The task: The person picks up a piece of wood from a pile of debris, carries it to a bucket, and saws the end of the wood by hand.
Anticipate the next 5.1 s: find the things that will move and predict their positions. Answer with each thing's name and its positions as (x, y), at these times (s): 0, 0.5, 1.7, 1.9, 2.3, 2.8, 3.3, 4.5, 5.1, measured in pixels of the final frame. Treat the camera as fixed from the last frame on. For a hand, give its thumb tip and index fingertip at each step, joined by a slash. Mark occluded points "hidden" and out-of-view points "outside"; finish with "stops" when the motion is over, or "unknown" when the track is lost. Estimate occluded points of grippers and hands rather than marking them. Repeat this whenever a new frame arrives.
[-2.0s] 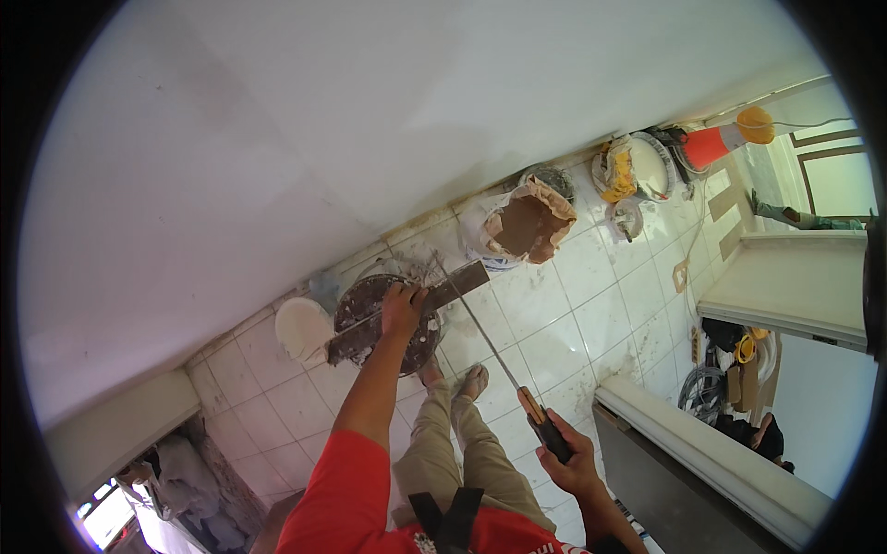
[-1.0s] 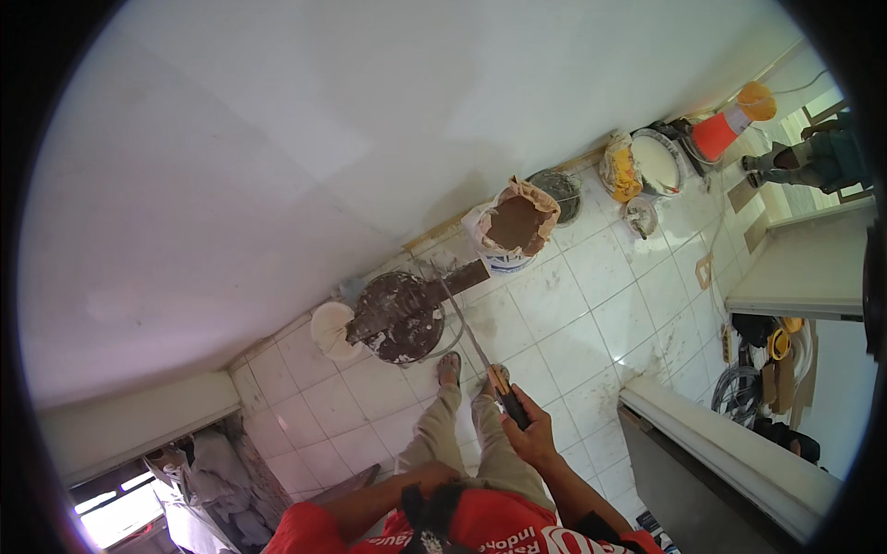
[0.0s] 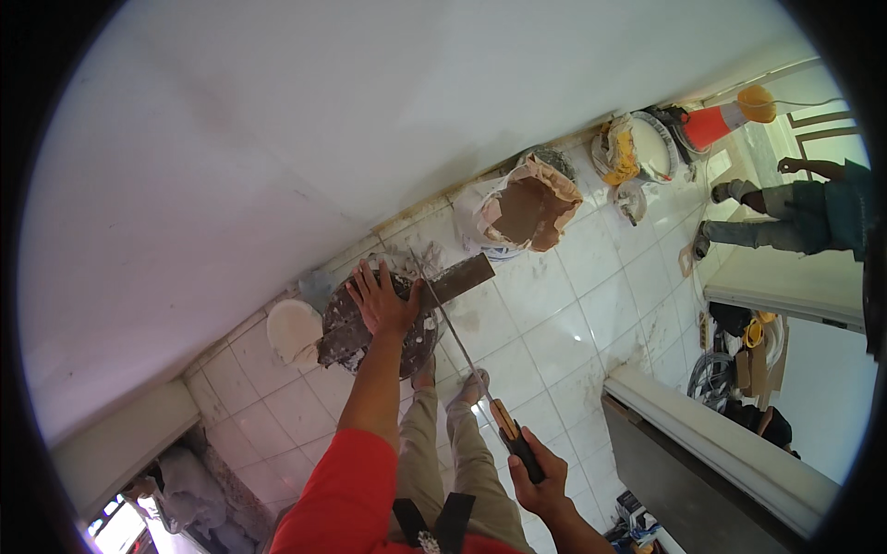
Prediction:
hand saw with black and yellow handle: (484, 389) (480, 389) (459, 349) (484, 382) (485, 388) (489, 388) (480, 371) (494, 380) (458, 319)
left hand: (416, 281)/(377, 259) (418, 284)/(379, 262) (412, 292)/(378, 263) stops
right hand: (511, 459)/(525, 429) (504, 461)/(520, 429) (481, 434)/(493, 399) (509, 476)/(524, 435) (500, 473)/(515, 434) (506, 473)/(520, 431) (496, 452)/(511, 408) (512, 461)/(525, 416) (469, 403)/(481, 364)

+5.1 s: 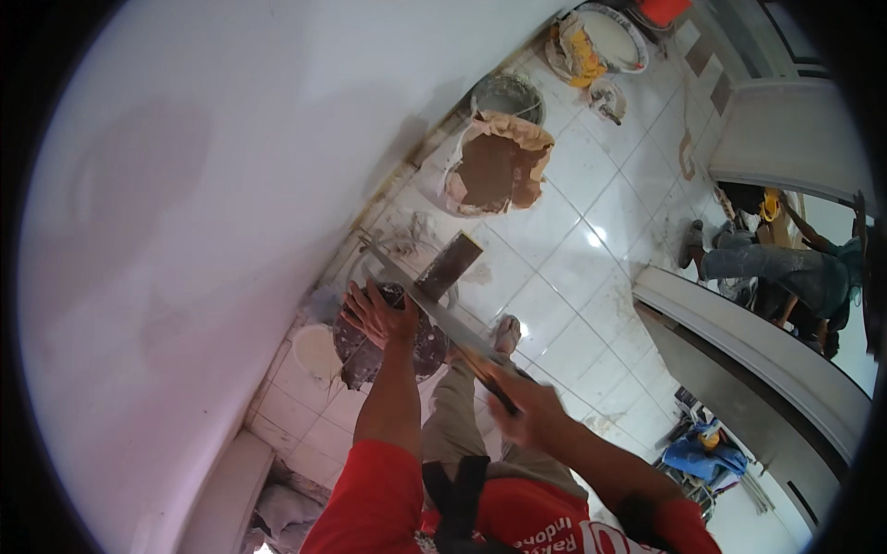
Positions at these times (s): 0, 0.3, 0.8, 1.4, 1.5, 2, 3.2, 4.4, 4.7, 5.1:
hand saw with black and yellow handle: (453, 328) (496, 375) (485, 362) (442, 318) (469, 356) (436, 316) (511, 381) (442, 317) (479, 350) (502, 376)
right hand: (489, 406)/(490, 368) (542, 467)/(547, 423) (528, 444)/(530, 402) (487, 402)/(488, 363) (514, 435)/(517, 392) (463, 404)/(461, 351) (551, 464)/(555, 415) (474, 393)/(480, 350) (522, 434)/(525, 387) (542, 457)/(546, 409)

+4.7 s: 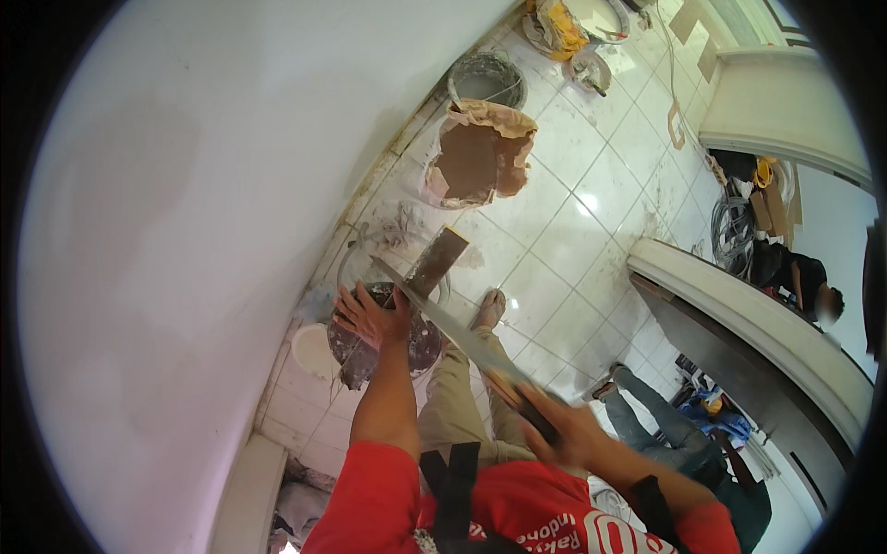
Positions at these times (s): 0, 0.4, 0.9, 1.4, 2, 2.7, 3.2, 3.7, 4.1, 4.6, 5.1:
hand saw with black and yellow handle: (475, 350) (499, 375) (477, 355) (456, 331) (438, 322) (504, 371) (494, 359) (478, 346) (509, 375) (505, 371) (543, 354)
dark brown wooden plank: (403, 301) (402, 303) (401, 300) (403, 301) (400, 302) (400, 303) (401, 301) (402, 301) (401, 302) (399, 303) (378, 332)
right hand: (523, 431)/(523, 385) (543, 453)/(545, 407) (523, 423)/(523, 377) (502, 400)/(504, 357) (481, 406)/(480, 366) (551, 452)/(554, 406) (544, 436)/(544, 390) (526, 418)/(526, 373) (555, 455)/(557, 412) (556, 447)/(558, 406) (581, 424)/(587, 394)

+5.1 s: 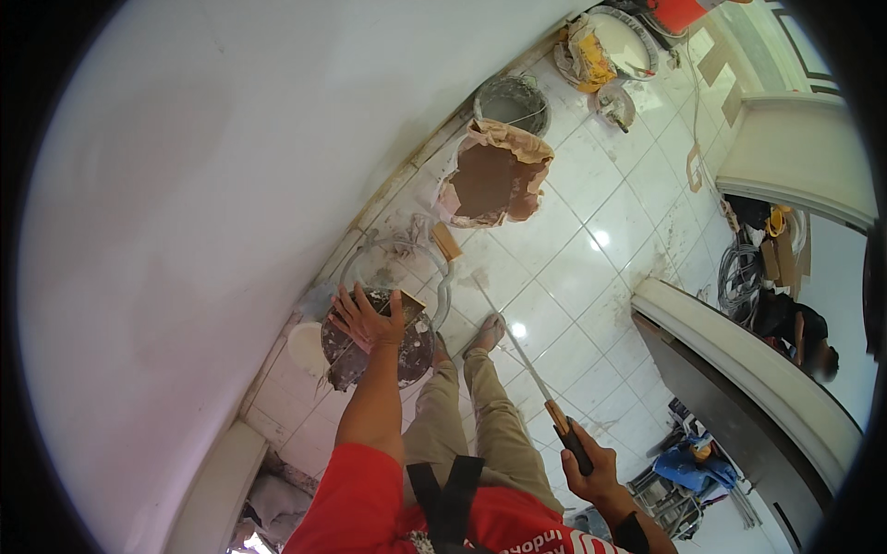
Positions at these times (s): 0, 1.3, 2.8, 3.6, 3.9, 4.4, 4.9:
hand saw with black and yellow handle: (535, 379) (510, 413) (466, 397) (461, 387) (432, 346) (433, 338) (471, 347)
dark brown wooden plank: (374, 337) (401, 305) (412, 297) (408, 297) (412, 297) (391, 289) (421, 262)
left hand: (397, 292)/(356, 282) (414, 303)/(386, 279) (400, 294)/(370, 271) (398, 297)/(369, 275) (399, 298)/(374, 276) (395, 297)/(367, 274) (433, 284)/(412, 255)
right hand: (565, 454)/(574, 424) (535, 480)/(548, 448) (501, 480)/(509, 446) (490, 473)/(501, 436) (462, 434)/(473, 394) (446, 417)/(451, 380) (434, 403)/(438, 376)

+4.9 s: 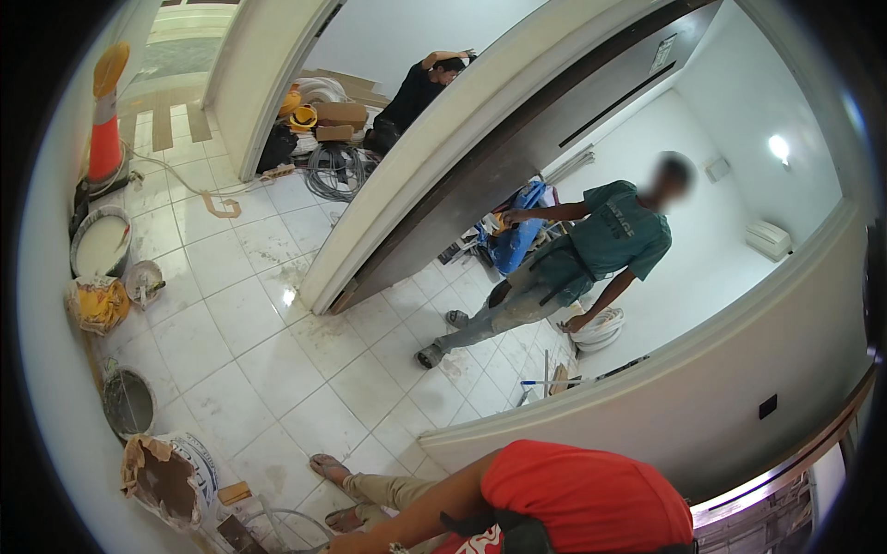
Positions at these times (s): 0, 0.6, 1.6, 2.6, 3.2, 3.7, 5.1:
hand saw with black and yellow handle: (288, 546) outside outside outside (330, 548) outside outside
dark brown wooden plank: (245, 542) outside outside outside outside outside outside
left hand: (265, 535)/(239, 547) outside outside outside outside outside outside
right hand: outside outside outside outside outside/(360, 551) outside/(353, 545) outside/(334, 546)

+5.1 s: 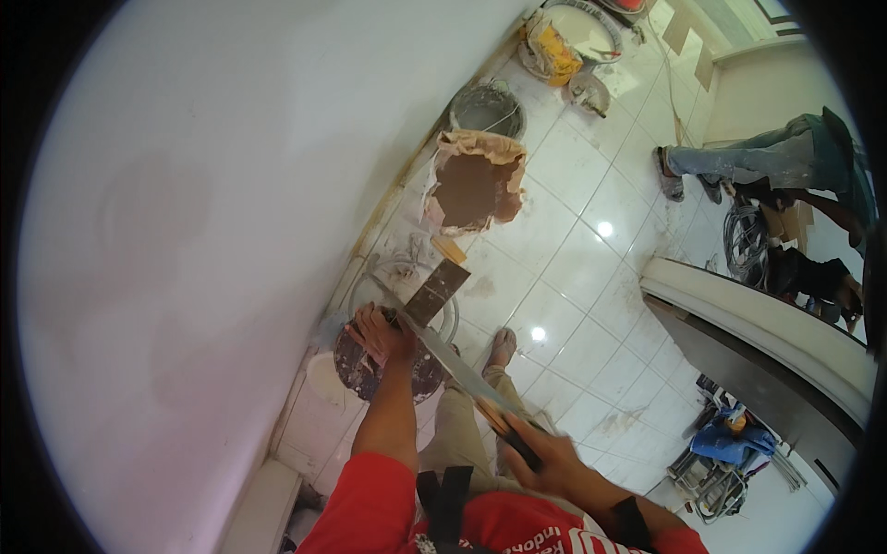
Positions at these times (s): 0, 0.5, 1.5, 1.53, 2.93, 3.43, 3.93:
hand saw with black and yellow handle: (464, 377) (440, 352) (436, 353) (450, 368) (488, 408) stops
right hand: (506, 453)/(508, 413) (486, 436)/(487, 395) (470, 439)/(477, 394) (486, 455)/(492, 410) (509, 479)/(515, 436) (521, 486)/(525, 442) (516, 478)/(519, 433)

